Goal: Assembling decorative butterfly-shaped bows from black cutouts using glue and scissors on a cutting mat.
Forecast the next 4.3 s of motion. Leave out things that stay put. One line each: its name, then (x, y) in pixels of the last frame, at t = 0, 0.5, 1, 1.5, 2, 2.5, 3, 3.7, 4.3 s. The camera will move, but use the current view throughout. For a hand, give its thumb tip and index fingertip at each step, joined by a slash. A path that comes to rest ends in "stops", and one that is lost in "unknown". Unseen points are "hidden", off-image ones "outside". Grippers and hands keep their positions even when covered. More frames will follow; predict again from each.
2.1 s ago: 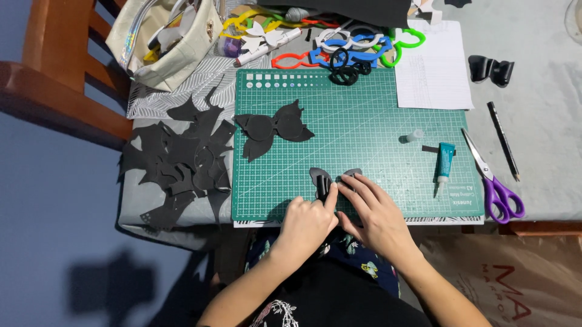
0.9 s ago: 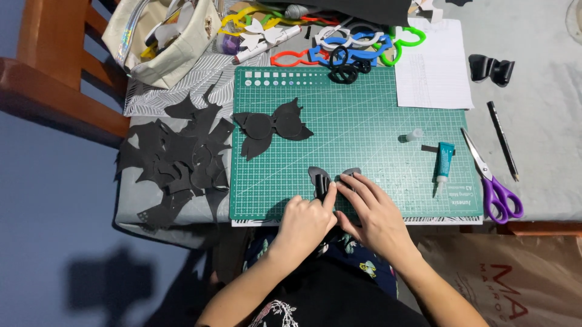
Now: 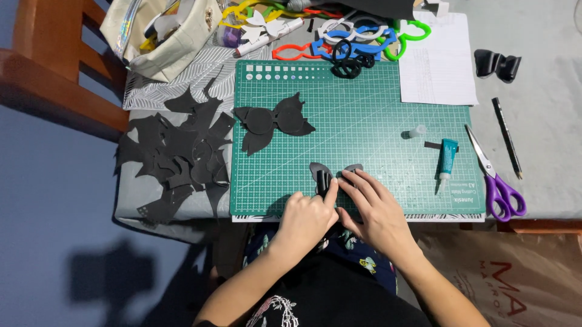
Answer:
black butterfly bow with glossy loops: (336, 181) (336, 184) (336, 187) (336, 190) (337, 191) (339, 234) (336, 205) (338, 190) (338, 191)
teal glue tube: (447, 162) (447, 162) (447, 162) (447, 162) (447, 162) (447, 162) (447, 162) (447, 162) (447, 184)
left hand: (328, 205)/(336, 180) (335, 205)/(336, 181) (331, 203)/(334, 182) (318, 205)/(329, 188) (340, 203)/(337, 181) (338, 229)/(339, 220) (329, 200)/(339, 195) (306, 232)/(309, 222) (378, 243)/(348, 194)
right hand: (338, 205)/(336, 179) (338, 207)/(336, 181) (337, 207)/(336, 182) (345, 204)/(343, 187) (353, 205)/(357, 177) (370, 215)/(374, 200) (344, 227)/(352, 194) (375, 180)/(382, 159) (451, 180)/(459, 171)

